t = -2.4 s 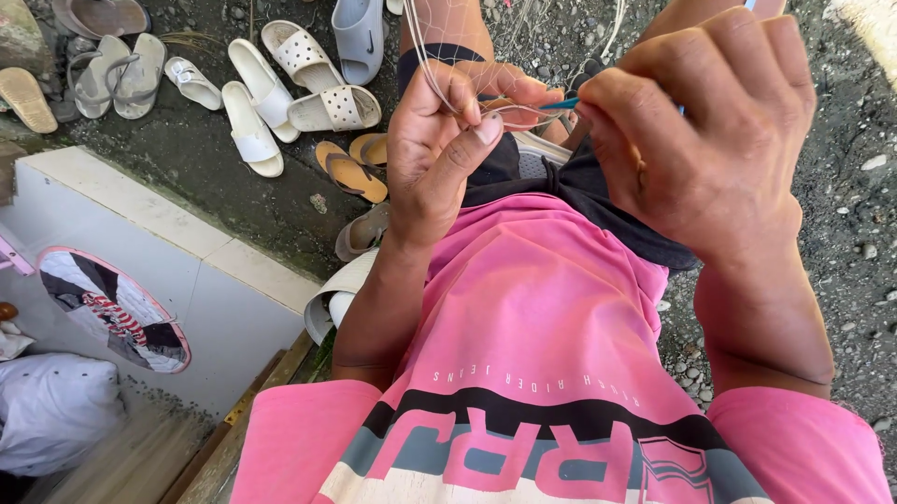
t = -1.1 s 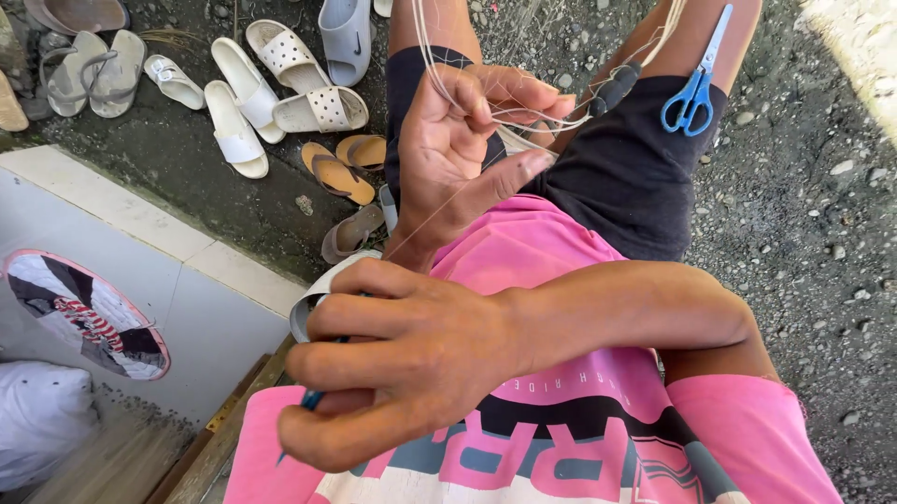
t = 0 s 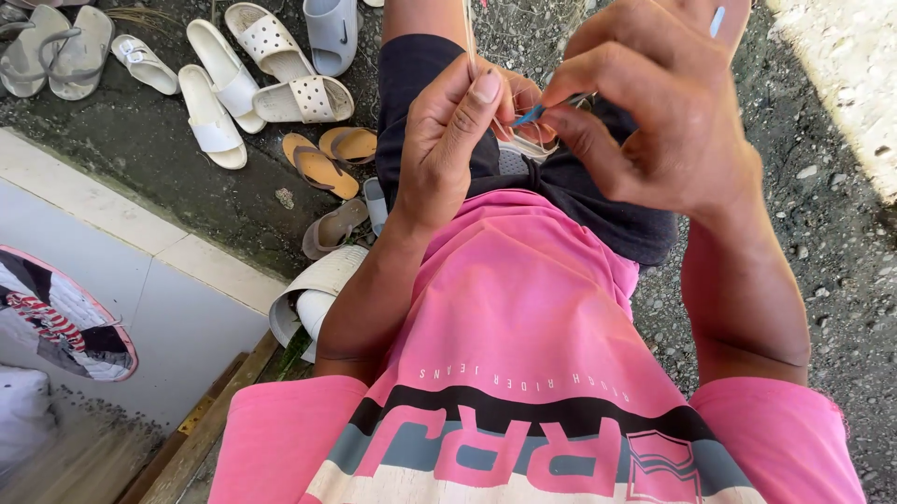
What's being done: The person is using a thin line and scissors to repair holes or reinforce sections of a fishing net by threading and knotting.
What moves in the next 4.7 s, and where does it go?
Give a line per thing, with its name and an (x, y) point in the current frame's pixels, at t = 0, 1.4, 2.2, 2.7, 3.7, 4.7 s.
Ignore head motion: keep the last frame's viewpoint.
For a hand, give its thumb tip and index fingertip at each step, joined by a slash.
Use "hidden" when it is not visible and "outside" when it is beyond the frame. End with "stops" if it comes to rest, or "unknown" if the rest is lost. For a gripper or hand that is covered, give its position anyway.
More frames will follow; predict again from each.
blue netting needle: (558, 105) (511, 137) (638, 198) (724, 237) (728, 163) (610, 174)
fishing net with weighted cord: (491, 91) (485, 68) (521, 89) (488, 85) (510, 101) (502, 115)
left hand: (489, 82)/(504, 122) (460, 81)/(500, 105) (525, 124)/(500, 118) (507, 113)/(486, 112) (552, 134)/(496, 123) (551, 209)/(479, 131)
right hand: (540, 104)/(550, 100) (518, 134)/(510, 100) (634, 204)/(665, 193) (696, 352)/(835, 307) (681, 203)/(647, 150) (613, 110)/(614, 105)

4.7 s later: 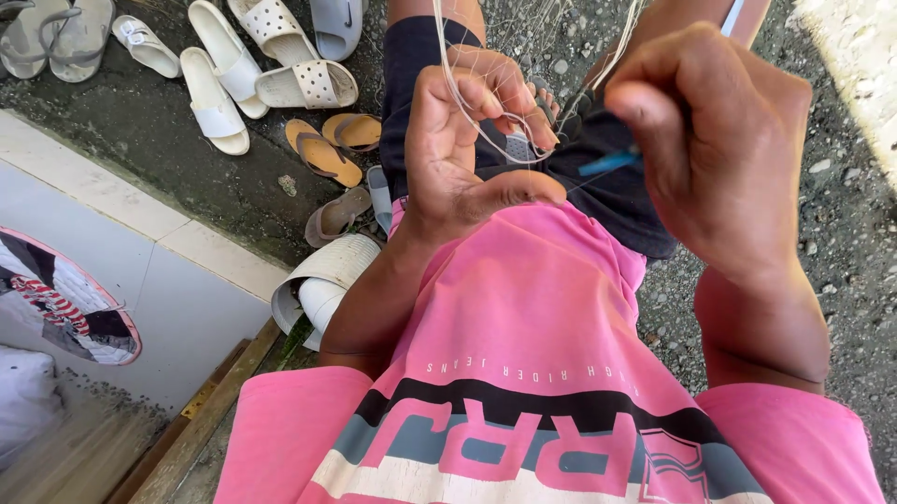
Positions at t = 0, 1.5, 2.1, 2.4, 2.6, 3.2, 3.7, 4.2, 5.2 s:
blue netting needle: (619, 160) (595, 115) (590, 118) (579, 134) (554, 151) (552, 144) (623, 375) (694, 168) (567, 123)
fishing net with weighted cord: (507, 95) (516, 106) (519, 109) (517, 110) (522, 104) (534, 43) (509, 59) (521, 72) (552, 57)
left hand: (557, 196)/(483, 112) (570, 190)/(514, 129) (568, 188)/(520, 129) (526, 180)/(513, 134) (495, 172)/(517, 142) (458, 174)/(514, 149) (508, 159)/(510, 125) (547, 156)/(512, 139) (544, 148)/(523, 120)
right hand: (626, 91)/(626, 87) (598, 33)/(628, 44) (587, 44)/(618, 49) (580, 53)/(614, 49) (573, 83)/(594, 101) (478, 166)/(530, 171) (580, 305)/(598, 300) (640, 187)/(612, 169) (557, 130)/(544, 95)

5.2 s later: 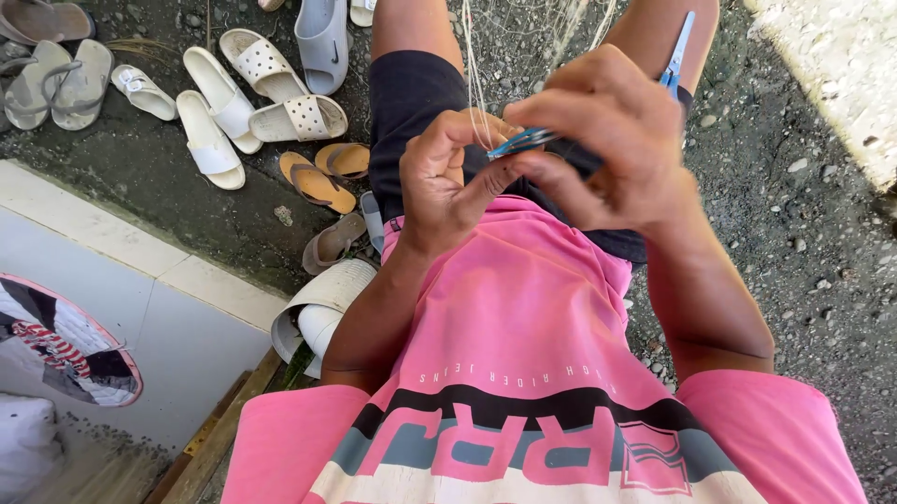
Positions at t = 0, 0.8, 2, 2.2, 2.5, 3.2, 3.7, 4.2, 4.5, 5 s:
blue netting needle: (533, 139) (563, 150) (689, 169) (698, 148) (748, 191) (574, 162) (578, 159) (552, 175) (555, 190) (641, 148)
fishing net with weighted cord: (516, 81) (503, 97) (513, 109) (514, 112) (515, 105) (511, 105) (519, 110) (535, 101) (541, 91) (530, 99)
left hand: (517, 163)/(495, 138) (462, 182)/(473, 147) (533, 168)/(501, 163) (532, 176)/(498, 168) (529, 177)/(495, 168) (552, 231)/(487, 165) (556, 236)/(494, 170) (494, 180)/(513, 168) (526, 180)/(524, 166) (542, 172)/(513, 163)
right hand: (524, 145)/(510, 115) (537, 146)/(540, 139) (628, 138)/(633, 135) (638, 113)/(647, 111) (647, 192)/(646, 194) (549, 162)/(552, 156) (552, 166)/(555, 156) (559, 177)/(563, 161) (604, 222)/(570, 218) (609, 127)/(625, 122)

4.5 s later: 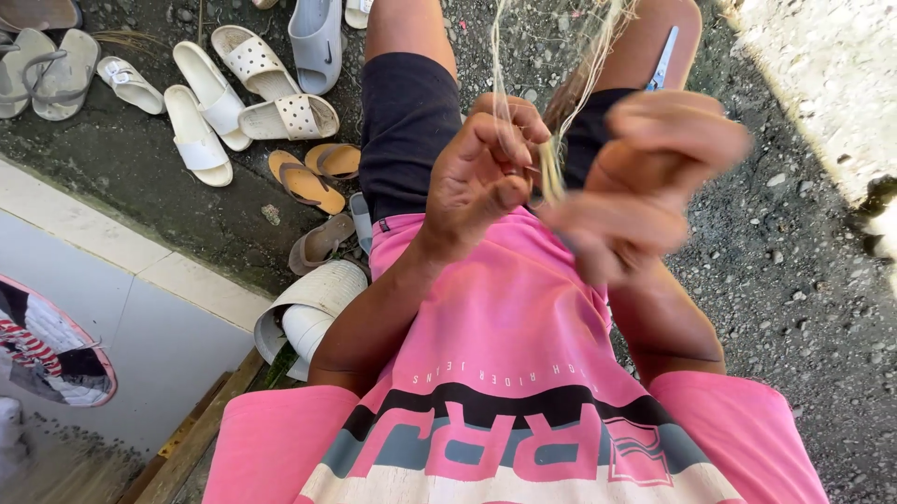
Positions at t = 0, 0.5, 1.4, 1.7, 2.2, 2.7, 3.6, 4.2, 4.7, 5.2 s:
blue netting needle: (554, 189) (636, 153) (697, 90) (711, 76) (639, 193) (619, 208) (712, 45) (583, 86) (580, 84) (756, 267)
blue-handled scissors: (660, 67) (660, 67) (655, 75) (675, 84) (595, 175) (571, 165) (651, 96) (659, 90) stops
fishing net with weighted cord: (541, 92) (529, 101) (609, 55) (563, 60) (525, 91) (526, 101) (570, 68) (511, 79) (534, 61) (513, 67)
left hand: (524, 179)/(522, 166) (539, 173)/(510, 163) (604, 109)/(586, 117) (564, 116)/(548, 118) (523, 159)/(499, 161) (524, 169)/(499, 167) (565, 95)/(542, 95) (501, 131)/(470, 136) (530, 152)/(498, 142) (515, 146)/(466, 144)
right hand: (601, 222)/(567, 217) (606, 131)/(620, 128) (645, 59)/(680, 62) (672, 66)/(684, 48) (548, 173)/(564, 166) (553, 164)/(558, 151) (677, 31)/(710, 33) (570, 80)/(572, 70) (549, 102)/(536, 74) (861, 328)/(832, 302)

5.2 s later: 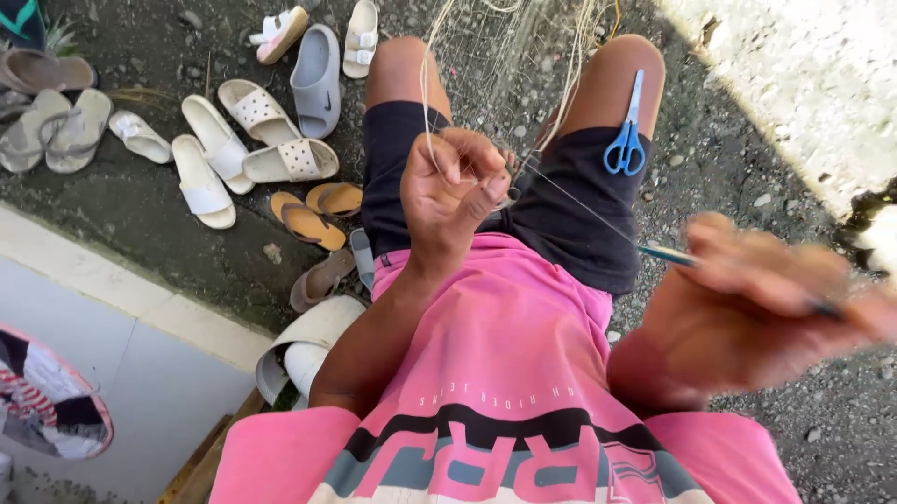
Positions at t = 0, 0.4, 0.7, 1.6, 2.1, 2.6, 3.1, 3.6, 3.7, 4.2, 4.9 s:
blue netting needle: (729, 274) (569, 275) (576, 314) (537, 158) (674, 199) (590, 188) (585, 233) (642, 198) (642, 189) (643, 238) (645, 322)
fishing net with weighted cord: (493, 105) (492, 105) (494, 101) (497, 104) (503, 93) (491, 91) (492, 126) (488, 127) (487, 115) (490, 71) (485, 75)
left hand: (500, 175)/(454, 175) (539, 199)/(455, 183) (521, 183)/(459, 181) (523, 207)/(467, 179) (482, 134)/(487, 152) (488, 141)/(460, 143) (500, 170)/(461, 167) (490, 172)/(444, 168) (499, 171)/(443, 159) (488, 122)/(444, 140) (489, 122)/(443, 138)
right hand: (830, 326)/(800, 303) (575, 287)/(544, 268) (595, 307)/(552, 314) (532, 153)/(523, 145) (705, 237)/(696, 227) (553, 158)/(546, 149) (536, 209)/(533, 204) (583, 217)/(579, 204) (578, 211)/(579, 201) (555, 129)/(556, 107) (624, 300)/(610, 320)

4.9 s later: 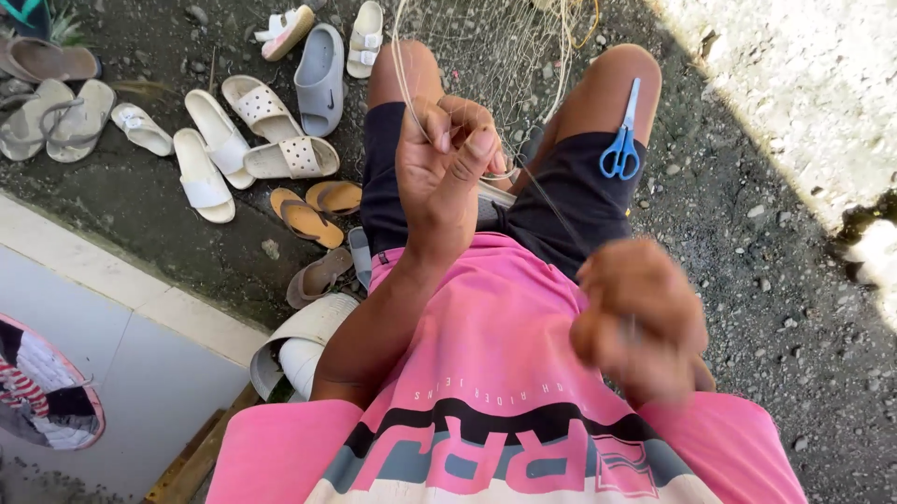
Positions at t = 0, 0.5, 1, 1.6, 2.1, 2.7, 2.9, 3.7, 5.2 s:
blue netting needle: (628, 329) (596, 215) (561, 176) (552, 182) (534, 209) (568, 228) (566, 216) (551, 214) (570, 195)
fishing net with weighted cord: (484, 91) (479, 107) (478, 118) (489, 122) (502, 145) (529, 151) (525, 140) (489, 146) (492, 136)
left hand: (487, 135)/(442, 149) (474, 159)/(438, 154) (460, 165)/(429, 147) (467, 167)/(446, 157) (463, 168)/(451, 164) (505, 150)/(470, 154) (495, 160)/(470, 156) (461, 185)/(450, 172) (473, 165)/(446, 164)
right hand: (609, 307)/(596, 327) (557, 213)/(538, 179) (511, 176)/(516, 147) (544, 158)/(507, 151) (529, 186)/(512, 175) (566, 172)/(553, 191) (550, 170)/(543, 166) (503, 206)/(495, 187) (514, 173)/(517, 171)

